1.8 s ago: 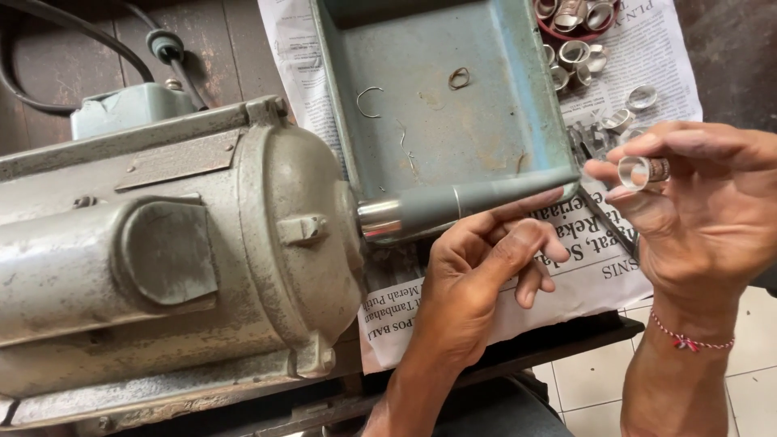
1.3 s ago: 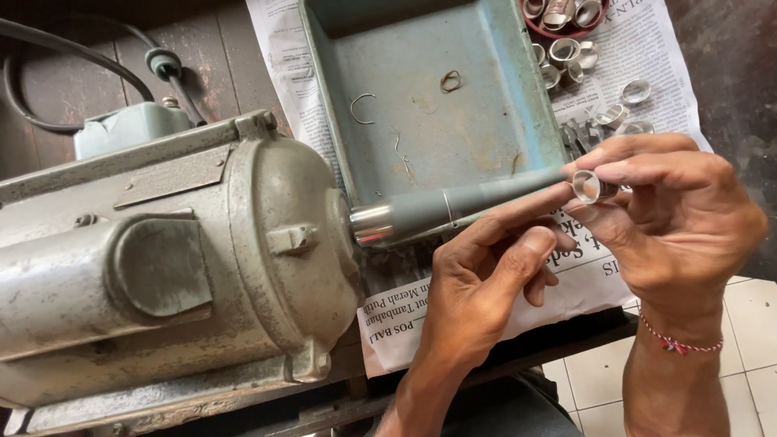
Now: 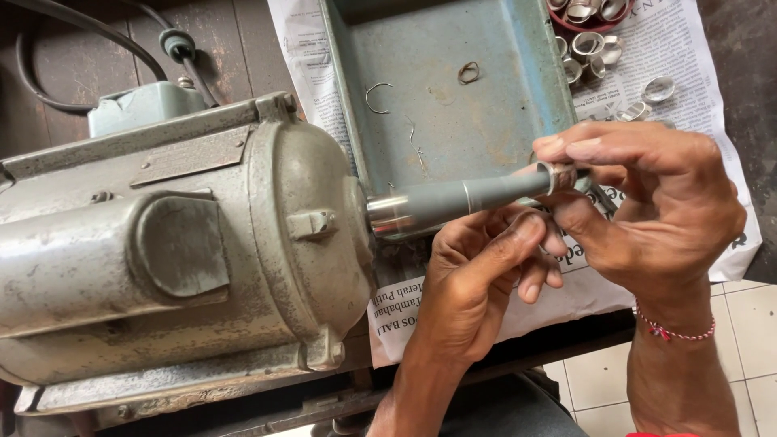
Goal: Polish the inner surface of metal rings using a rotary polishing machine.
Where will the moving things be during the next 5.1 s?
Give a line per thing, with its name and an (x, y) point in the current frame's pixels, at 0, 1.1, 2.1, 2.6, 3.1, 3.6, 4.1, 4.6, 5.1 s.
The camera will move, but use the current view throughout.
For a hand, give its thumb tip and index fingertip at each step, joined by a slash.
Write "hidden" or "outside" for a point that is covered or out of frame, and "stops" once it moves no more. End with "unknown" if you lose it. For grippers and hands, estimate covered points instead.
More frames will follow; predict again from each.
wide silver ring: (557, 177) (609, 167) (597, 209) (598, 206) (606, 221) (598, 235) (605, 237) (604, 231) (614, 234)
left hand: (532, 228)/(546, 232) (543, 218)/(556, 240) (590, 229)/(595, 221) (578, 224)/(585, 182) (584, 224)/(592, 213) (580, 229)/(590, 227) (582, 240)/(602, 224) (590, 251)/(594, 221) (605, 263)/(595, 234)
right hand: (550, 190)/(595, 149) (586, 172)/(659, 145) (598, 220)/(630, 197) (600, 229)/(643, 188) (644, 228)/(621, 212) (613, 242)/(626, 228) (608, 243)/(640, 219) (604, 237)/(627, 211) (607, 238)/(630, 207)

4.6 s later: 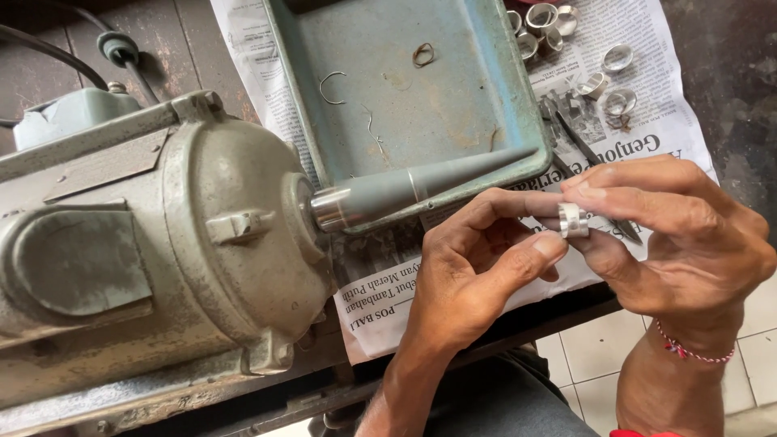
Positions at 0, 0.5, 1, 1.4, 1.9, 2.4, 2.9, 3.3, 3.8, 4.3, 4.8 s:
wide silver ring: (573, 220) (586, 220) (585, 176) (560, 156) (519, 181) (506, 186) (509, 187) (509, 186) (507, 186) (505, 185) (538, 169)
left hand: (558, 242)/(562, 209) (575, 253)/(565, 223) (539, 219)/(556, 195) (534, 217)/(553, 197) (517, 218)/(529, 193) (496, 217)/(505, 199) (497, 220)/(505, 214) (495, 219)/(505, 213) (494, 222)/(506, 209) (496, 223)/(507, 211) (504, 216)/(522, 194)
right hand: (575, 225)/(595, 197) (579, 225)/(600, 192) (578, 188)/(600, 148) (552, 172)/(578, 130) (516, 198)/(528, 154) (497, 194)/(518, 161) (500, 197)/(516, 158) (498, 194)/(511, 157) (501, 193)/(509, 158) (498, 197)/(509, 160) (537, 180)/(545, 142)

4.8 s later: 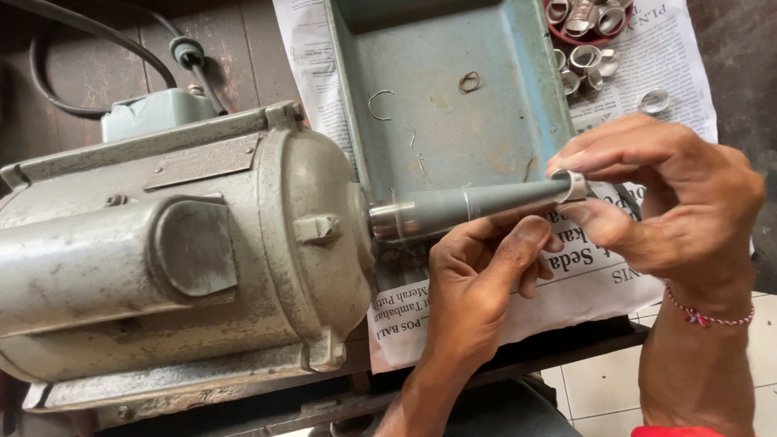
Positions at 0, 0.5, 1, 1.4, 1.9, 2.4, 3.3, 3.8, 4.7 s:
wide silver ring: (572, 186) (636, 182) (621, 183) (685, 125) hidden hidden hidden hidden hidden
wide patterned silver ring: (608, 63) (608, 63) (608, 63) (608, 63) (608, 63) (617, 65) (612, 173) (578, 197) (545, 200)
left hand: (537, 227)/(554, 208) (535, 221)/(554, 205) (539, 221)/(558, 204) (540, 225)/(561, 208) (538, 230)/(558, 215) (536, 234)/(556, 220) (540, 225)/(560, 208) (532, 227)/(547, 214) (515, 230)/(524, 212)
right hand: (570, 196)/(581, 161) (615, 204)/(660, 158) (607, 200)/(651, 156) (695, 135)/(706, 98) (658, 155)/(621, 126) (614, 83)/(625, 56) (590, 204)/(614, 148) (561, 212)/(571, 166) (531, 220)/(541, 171)

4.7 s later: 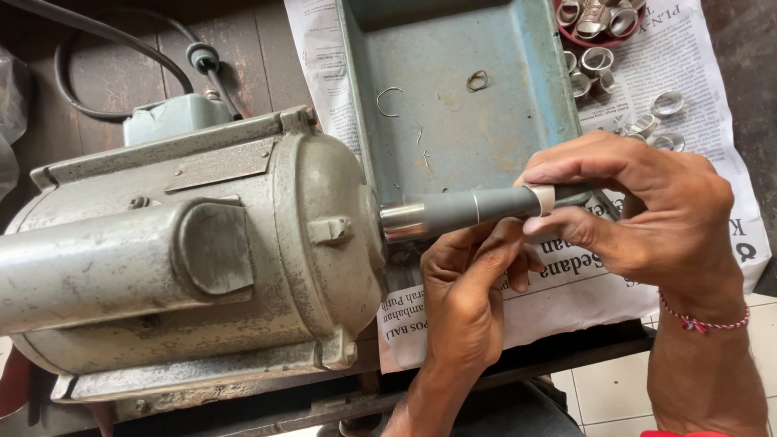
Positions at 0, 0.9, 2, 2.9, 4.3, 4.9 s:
left hand: (516, 230)/(525, 213) (520, 238)/(525, 213) (513, 240)/(525, 214) (512, 238)/(530, 222) (516, 236)/(527, 232) (519, 237)/(531, 222)
right hand: (531, 221)/(542, 171) (526, 226)/(540, 177) (528, 215)/(551, 182) (531, 226)/(537, 181) (532, 219)/(527, 183) (527, 223)/(530, 185)

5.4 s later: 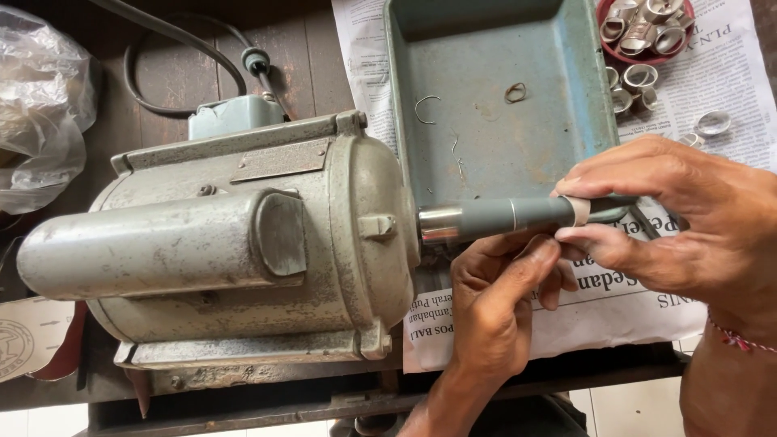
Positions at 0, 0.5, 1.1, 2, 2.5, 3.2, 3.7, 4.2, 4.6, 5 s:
wide patterned silver ring: (578, 211) (574, 209) (573, 204) (592, 199) (572, 201) (575, 202) (575, 201) (582, 203) (583, 203) (659, 186)
left hand: (548, 247)/(563, 225) (546, 246)/(567, 233) (550, 247)/(573, 234) (562, 245)/(575, 211) (554, 248)/(567, 233) (559, 247)/(567, 223) (558, 247)/(570, 218) (562, 248)/(575, 214) (562, 246)/(574, 213) (566, 233)/(590, 213)
right hand: (565, 233)/(575, 182) (568, 222)/(582, 186) (563, 225)/(586, 191) (582, 221)/(609, 180) (557, 216)/(592, 190) (558, 212)/(594, 190) (562, 214)/(598, 187) (565, 222)/(606, 189) (570, 223)/(606, 188) (634, 218)/(676, 163)

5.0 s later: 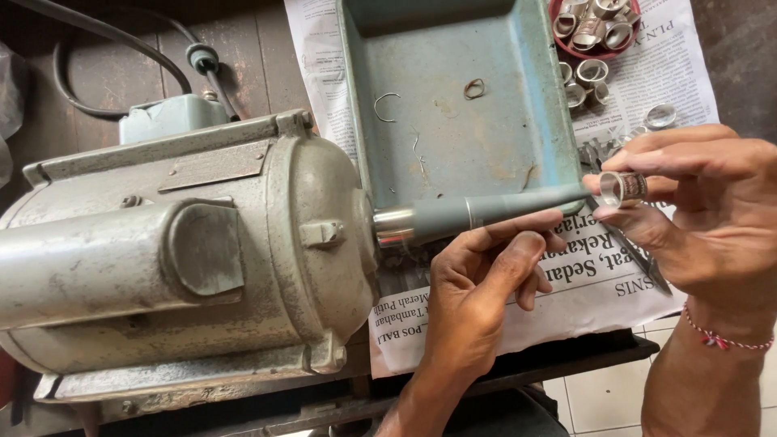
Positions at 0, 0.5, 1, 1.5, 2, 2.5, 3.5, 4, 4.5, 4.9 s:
wide patterned silver ring: (622, 188) (608, 193) (570, 206) (560, 206) (557, 206) (560, 201) (565, 199) (560, 194) (557, 198) (552, 197)
left hand: (535, 240)/(557, 218) (541, 237)/(562, 216) (546, 246)/(562, 221) (543, 251)/(554, 223) (541, 248)/(553, 229) (544, 240)/(553, 225) (530, 243)/(542, 230) (525, 241)/(537, 219) (535, 235)/(544, 212) (542, 233)/(544, 212)
right hand: (599, 220)/(637, 166) (595, 219)/(618, 179) (564, 222)/(594, 192) (558, 224)/(591, 200) (551, 225)/(579, 201) (559, 215)/(593, 186) (555, 212)/(575, 194) (550, 198)/(593, 188) (553, 203)/(584, 191) (549, 207)/(565, 186)

